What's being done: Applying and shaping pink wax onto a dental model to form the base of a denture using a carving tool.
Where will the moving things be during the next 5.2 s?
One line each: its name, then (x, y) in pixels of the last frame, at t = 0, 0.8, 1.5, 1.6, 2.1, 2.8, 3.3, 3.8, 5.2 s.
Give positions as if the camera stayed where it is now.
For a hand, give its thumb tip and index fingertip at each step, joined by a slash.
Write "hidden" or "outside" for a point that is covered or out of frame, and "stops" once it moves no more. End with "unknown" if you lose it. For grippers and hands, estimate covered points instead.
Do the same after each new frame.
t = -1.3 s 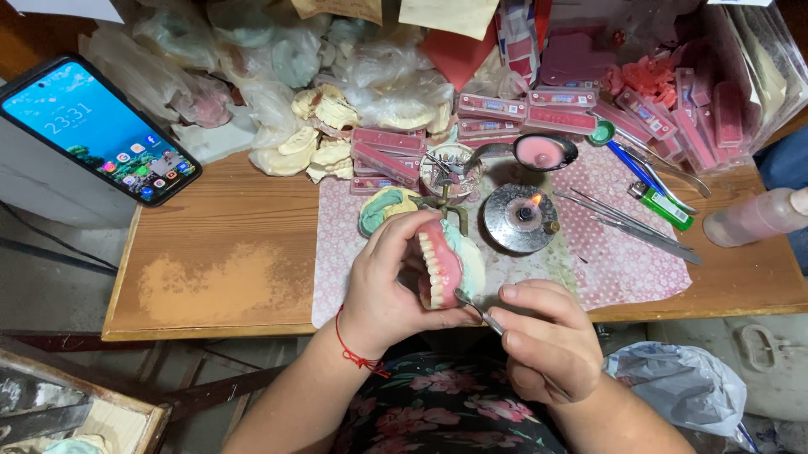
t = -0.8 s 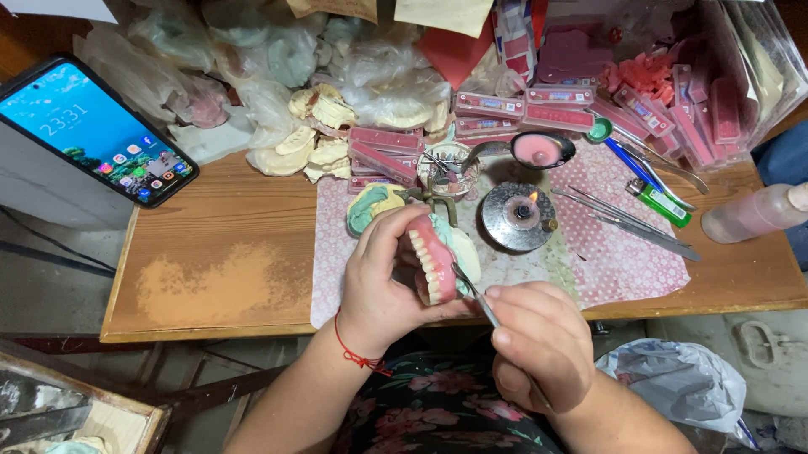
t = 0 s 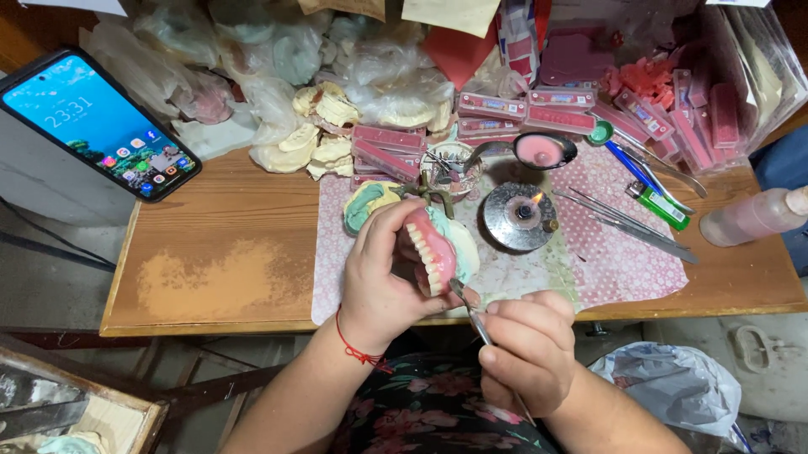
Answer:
dental articulator with casts and pink wax denture: (436, 243) (434, 244) (439, 246) (445, 247) (447, 288) (450, 277) (449, 291) (452, 268) (465, 220)
metal wax carving tool: (489, 343) (498, 336) (638, 220) (617, 246) (503, 262) (517, 264) (511, 271) (593, 262) (596, 229)
left hand: (467, 296)/(417, 205) (472, 305)/(418, 206) (473, 301)/(417, 206) (467, 284)/(424, 207) (462, 336)/(435, 255) (363, 278)/(325, 208) (412, 252)/(442, 213) (427, 236)/(443, 195) (426, 192)/(447, 151)
right hand: (494, 385)/(488, 354) (515, 373)/(501, 350) (625, 205)/(617, 191) (625, 226)/(590, 213) (475, 336)/(504, 290) (462, 345)/(514, 292) (462, 352)/(508, 302) (589, 268)/(591, 220) (604, 222)/(589, 222)

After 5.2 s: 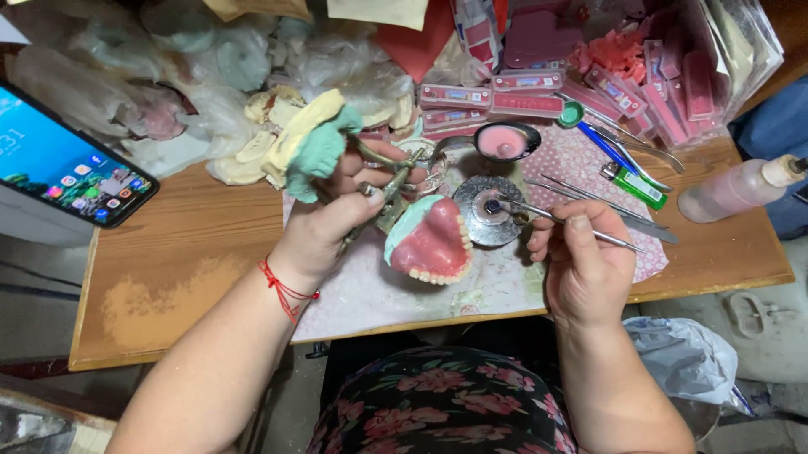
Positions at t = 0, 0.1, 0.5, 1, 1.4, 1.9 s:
dental articulator with casts and pink wax denture: (424, 230) (420, 229) (413, 229) (402, 231) stops
left hand: (379, 205)/(400, 157) (373, 202)/(395, 157) (370, 200)/(387, 157) (364, 201)/(378, 157) stops

